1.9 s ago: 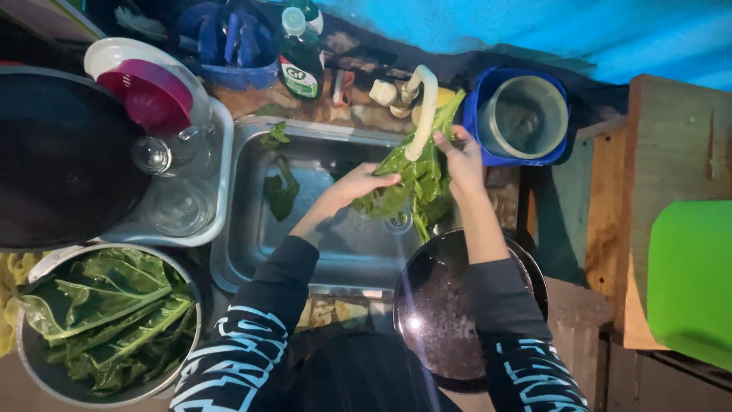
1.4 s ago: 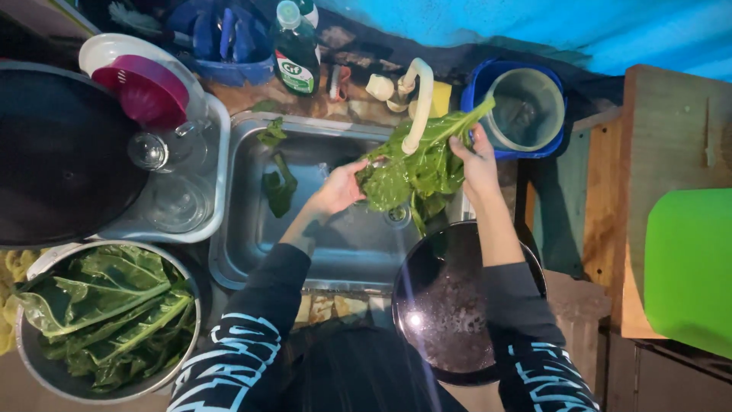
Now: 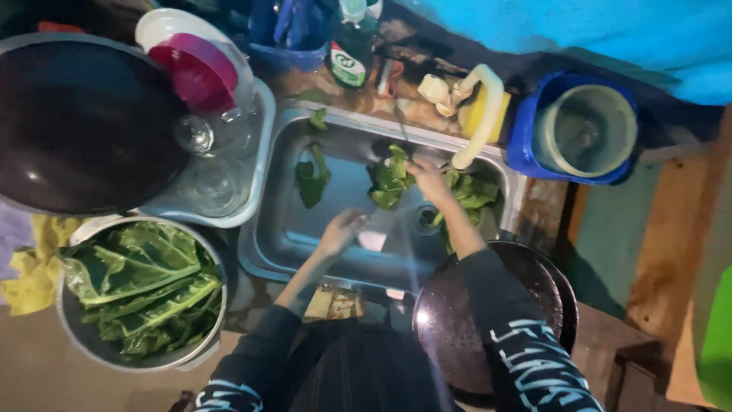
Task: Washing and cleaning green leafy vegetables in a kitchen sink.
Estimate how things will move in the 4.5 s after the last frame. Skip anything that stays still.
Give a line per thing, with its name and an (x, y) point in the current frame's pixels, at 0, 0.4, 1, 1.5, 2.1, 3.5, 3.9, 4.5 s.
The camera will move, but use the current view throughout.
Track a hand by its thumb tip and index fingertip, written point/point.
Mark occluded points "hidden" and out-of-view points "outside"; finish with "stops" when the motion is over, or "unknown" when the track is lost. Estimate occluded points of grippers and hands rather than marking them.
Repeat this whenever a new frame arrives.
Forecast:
small green leaf piece: (398, 164) (434, 170) (426, 175) (407, 172) (411, 171) (428, 147) (447, 150) hidden
left hand: (364, 219)/(366, 212) (428, 175)/(430, 170) (412, 172)/(413, 166) (387, 161)/(395, 157) (394, 164)/(396, 162) (430, 147)/(438, 150) (460, 159)/(456, 161) (381, 178)/(370, 191)
right hand: (404, 165)/(412, 158) (431, 168)/(439, 161) (429, 161)/(431, 155) (437, 155)/(430, 154) (440, 155)/(431, 160) (448, 175)/(451, 175) (452, 174)/(449, 166) (394, 191)/(402, 194)

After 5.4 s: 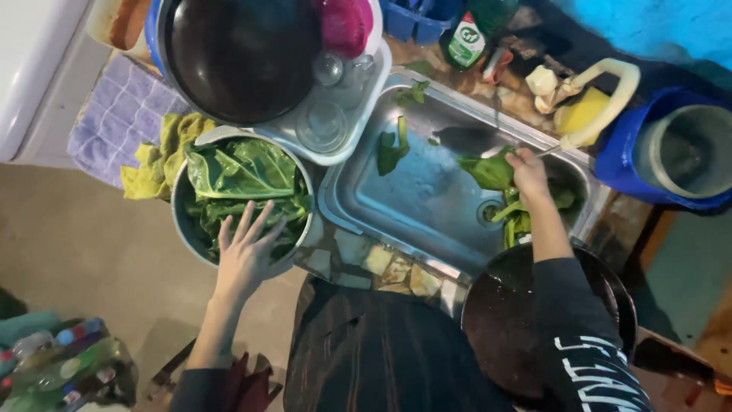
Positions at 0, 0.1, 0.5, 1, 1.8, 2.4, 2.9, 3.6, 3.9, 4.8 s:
broad dark green chard leaf: (489, 172) (488, 170) (514, 161) (564, 150) (568, 150) (580, 166) (585, 168) (568, 169) (571, 160) (574, 154)
left hand: (278, 250)/(283, 223) (278, 252)/(285, 219) (287, 248)/(287, 209) (503, 163)/(493, 119) (521, 134)/(525, 129) (539, 150)/(541, 137) (536, 142)/(542, 142) (516, 131)/(523, 135) (508, 125)/(512, 130) (545, 135)/(546, 140)
right hand: (507, 154)/(508, 154) (506, 157)/(506, 154) (524, 152)/(524, 149) (563, 147)/(569, 130) (583, 146)/(582, 136) (594, 167)/(593, 159) (605, 176)/(597, 169) (589, 180)/(586, 178) (595, 170)/(591, 160) (553, 167)/(584, 142)

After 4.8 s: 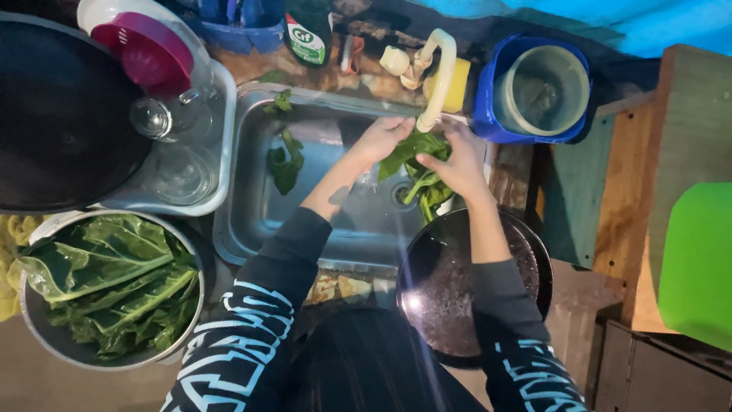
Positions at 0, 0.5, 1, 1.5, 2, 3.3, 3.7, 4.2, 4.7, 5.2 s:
broad dark green chard leaf: (412, 152) (395, 150) (390, 149) (390, 144) (394, 149) (387, 139) (388, 150) (388, 143) (368, 120) (361, 144)
left hand: (409, 122)/(414, 127) (387, 112)/(391, 123) (385, 111)/(391, 118) (389, 112)/(394, 122) (403, 126)/(405, 126) (371, 102)/(382, 106) (386, 134)/(373, 94) (381, 125)/(385, 118) (345, 115)/(355, 106) (324, 151)/(336, 139)
right hand: (418, 158)/(438, 125) (410, 135)/(412, 125) (408, 143)/(408, 128) (409, 145)/(408, 128) (414, 133)/(411, 128) (407, 148)/(412, 134) (396, 129)/(414, 114) (395, 147)/(405, 114) (407, 142)/(408, 136) (396, 137)/(409, 129)

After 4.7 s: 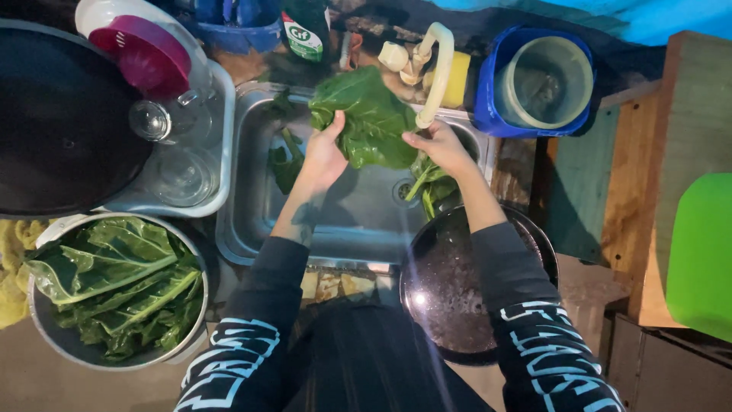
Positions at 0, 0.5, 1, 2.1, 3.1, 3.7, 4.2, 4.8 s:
broad dark green chard leaf: (365, 118) (358, 142) (361, 157) (352, 148) (366, 169) (385, 152) (352, 141) (353, 144)
left hand: (341, 113)/(350, 104) (322, 149)/(333, 138) (329, 183)/(332, 164) (320, 170)/(327, 159) (331, 178)/(334, 165) (359, 139)/(365, 129) (310, 127)/(318, 119) (307, 130)/(320, 123)
right hand: (404, 138)/(405, 132) (393, 133)/(405, 125) (401, 119)/(400, 121) (378, 150)/(401, 102) (393, 159)/(403, 112) (383, 146)/(391, 112) (397, 132)/(397, 127) (400, 141)/(400, 128)

